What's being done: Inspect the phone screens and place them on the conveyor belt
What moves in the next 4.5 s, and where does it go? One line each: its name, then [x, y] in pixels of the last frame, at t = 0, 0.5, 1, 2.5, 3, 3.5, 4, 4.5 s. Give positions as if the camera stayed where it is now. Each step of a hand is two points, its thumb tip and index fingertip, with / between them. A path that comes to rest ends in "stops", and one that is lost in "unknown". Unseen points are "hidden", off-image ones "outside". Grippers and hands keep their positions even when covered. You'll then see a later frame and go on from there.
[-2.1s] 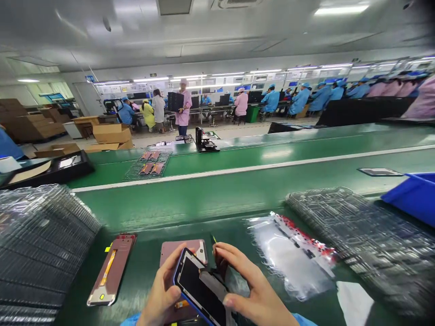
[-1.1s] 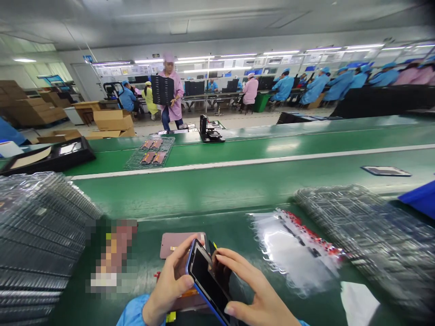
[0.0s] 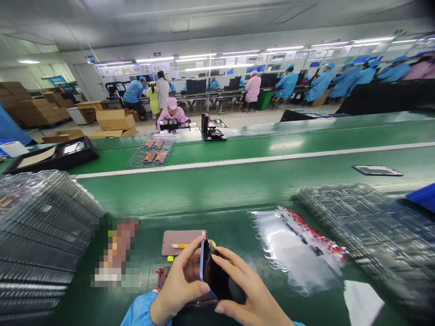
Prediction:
blue phone frame: [204, 268] [203, 268] [202, 269] [202, 274] [207, 265] [216, 247] [220, 233] [217, 233]
phone screen with yellow tab: [221, 273] [218, 274] [217, 275] [212, 276] [207, 264] [216, 246] [220, 232] [217, 232]
left hand: [205, 292]/[205, 238] [204, 294]/[205, 238] [206, 293]/[205, 240] [199, 302]/[202, 240] [183, 224]/[196, 225] [194, 237]/[212, 248] [211, 265]/[205, 280] [210, 267]/[205, 285]
right hand: [217, 309]/[213, 258] [215, 313]/[212, 259] [215, 315]/[211, 261] [210, 318]/[210, 260] [228, 266]/[210, 267] [234, 261]/[221, 261] [239, 259]/[222, 246] [237, 261]/[221, 251]

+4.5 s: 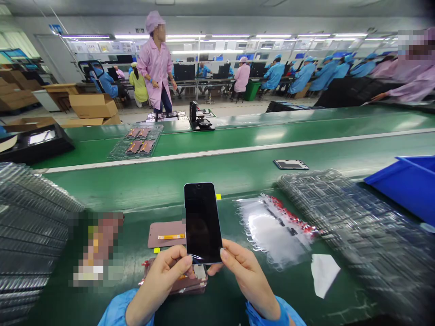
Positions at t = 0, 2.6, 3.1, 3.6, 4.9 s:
blue phone frame: [203, 224] [84, 199] stops
phone screen with yellow tab: [203, 223] [84, 198] stops
phone screen with yellow tab: hidden [101, 157] [151, 207] [200, 254] [192, 235]
left hand: [193, 259]/[190, 276] [85, 154]/[94, 148] unknown

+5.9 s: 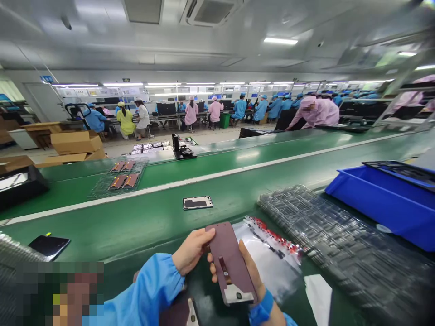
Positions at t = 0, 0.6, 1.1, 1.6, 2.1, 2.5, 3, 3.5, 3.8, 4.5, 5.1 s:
blue phone frame: [198, 203] [184, 205] [160, 262] outside [168, 316] [168, 318] [169, 321] outside outside [177, 325] outside
phone screen with yellow tab: [230, 264] [233, 250] [229, 272] [206, 297] [194, 313] [194, 314] [191, 316] [191, 320] [196, 320] stops
left hand: [214, 227]/[224, 242] [178, 208]/[176, 201] [139, 258]/[141, 234] outside/[168, 271] outside/[176, 273] outside/[177, 274] outside/[178, 275] outside/[180, 277] outside/[182, 277] outside/[182, 276] outside/[183, 281]
right hand: [238, 238]/[208, 259] [242, 235]/[218, 246] [240, 263]/[222, 240] outside/[203, 275] outside/[187, 293] outside/[187, 296] outside/[187, 297] outside/[187, 302] outside/[188, 302] outside/[189, 299] outside/[191, 306]

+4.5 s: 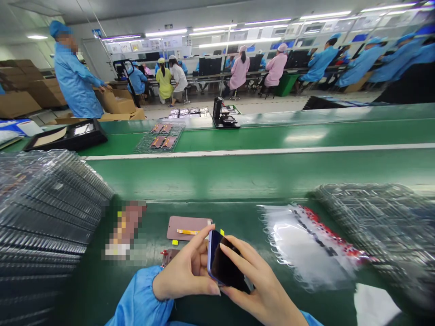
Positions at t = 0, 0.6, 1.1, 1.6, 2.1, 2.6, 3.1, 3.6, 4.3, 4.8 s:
blue phone frame: [217, 262] [218, 263] [217, 263] [217, 265] [216, 261] [224, 245] [216, 244] [220, 232] [226, 220] [225, 219]
phone screen with yellow tab: [229, 263] [228, 263] [226, 265] [226, 266] [223, 263] [225, 245] [216, 244] [220, 232] [226, 219] [226, 218]
left hand: [216, 293]/[216, 228] [222, 311]/[217, 231] [218, 308]/[216, 235] [216, 313]/[216, 237] [213, 305]/[214, 234] [207, 239]/[216, 226] [193, 210]/[210, 216] [210, 238]/[218, 230] [217, 255]/[210, 263] [215, 252]/[211, 262]
right hand: [225, 282]/[221, 246] [229, 279]/[223, 252] [231, 281]/[223, 255] [229, 285]/[222, 255] [223, 298]/[218, 251] [219, 275]/[226, 230] [234, 249]/[232, 270] [238, 254]/[223, 255] [239, 256]/[228, 240] [243, 249]/[227, 239]

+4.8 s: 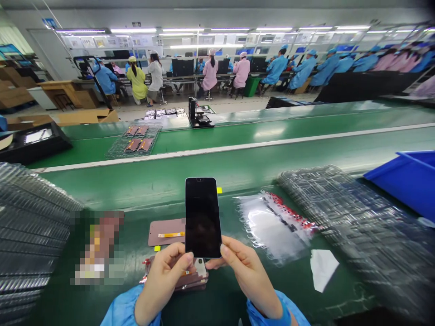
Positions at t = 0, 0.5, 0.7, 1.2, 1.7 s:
blue phone frame: [203, 218] [202, 222] [204, 223] [190, 244] [198, 275]
phone screen with yellow tab: [203, 217] [202, 221] [203, 222] [190, 244] [198, 275]
left hand: [194, 253]/[192, 264] [194, 253]/[193, 269] [185, 248]/[195, 266] [170, 232]/[178, 219] [191, 251]/[202, 241]
right hand: [220, 245]/[206, 237] [218, 247]/[206, 238] [218, 247]/[206, 240] [210, 267]/[199, 269] [222, 232]/[214, 246]

